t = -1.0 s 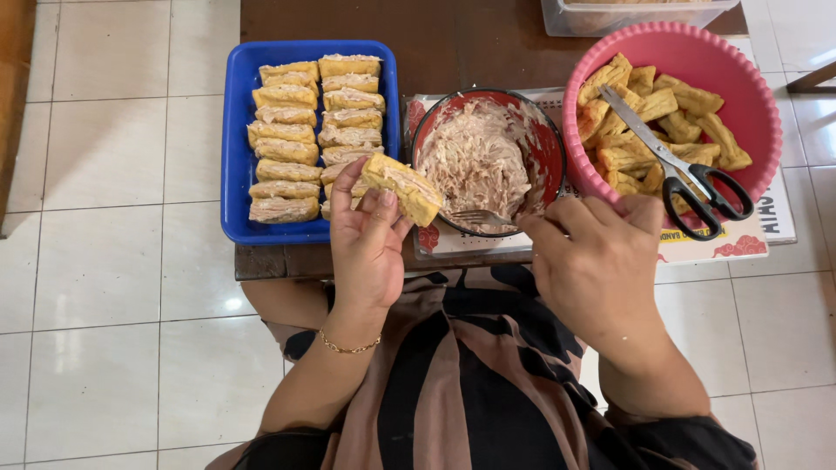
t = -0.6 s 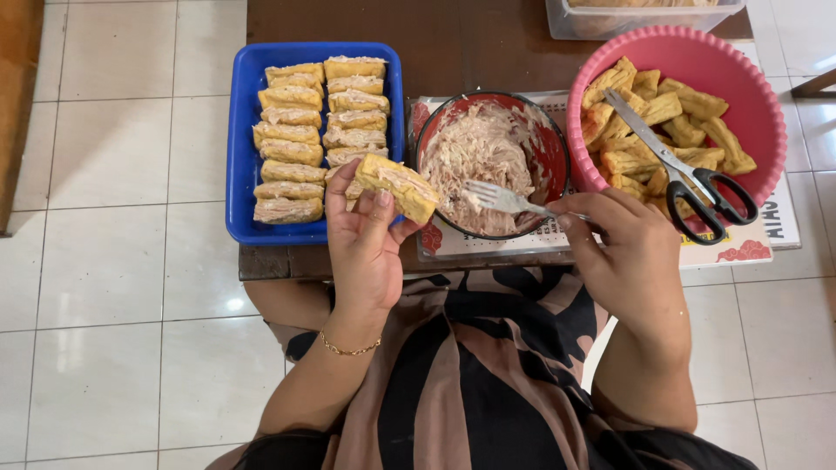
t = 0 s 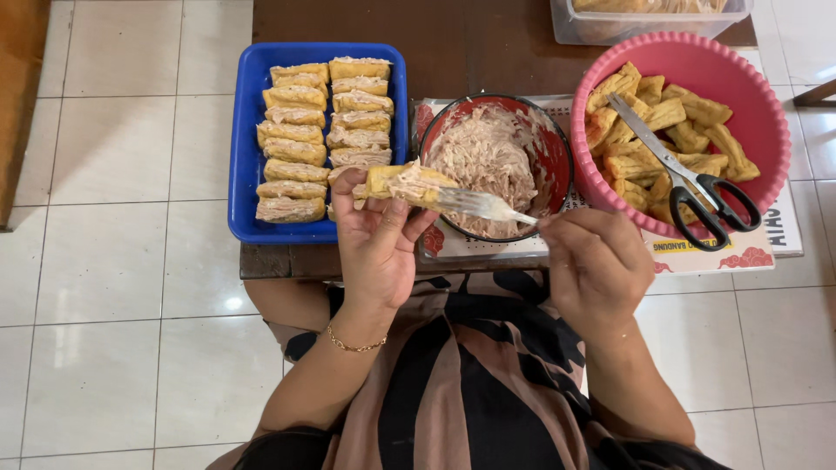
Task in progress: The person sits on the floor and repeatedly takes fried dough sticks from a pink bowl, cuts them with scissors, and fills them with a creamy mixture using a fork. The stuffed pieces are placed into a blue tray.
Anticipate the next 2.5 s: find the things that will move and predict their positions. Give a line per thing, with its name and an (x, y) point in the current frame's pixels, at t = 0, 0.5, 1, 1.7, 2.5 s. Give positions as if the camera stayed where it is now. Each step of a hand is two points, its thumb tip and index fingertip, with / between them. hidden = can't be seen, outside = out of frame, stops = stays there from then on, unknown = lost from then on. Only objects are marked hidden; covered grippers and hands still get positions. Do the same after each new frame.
stuffed fried dough piece: (410, 185) (417, 186) (444, 254) (446, 218) (426, 201)
metal fork: (506, 213) (522, 205) (527, 224) (543, 200) (512, 216)
left hand: (401, 199)/(365, 175) (401, 194)/(376, 166) (449, 241)/(467, 216) (438, 220)/(434, 178) (420, 213)/(402, 192)
right hand: (548, 223)/(541, 229) (563, 218)/(559, 224) (596, 200)/(564, 219) (590, 208)/(580, 207) (550, 221)/(544, 221)

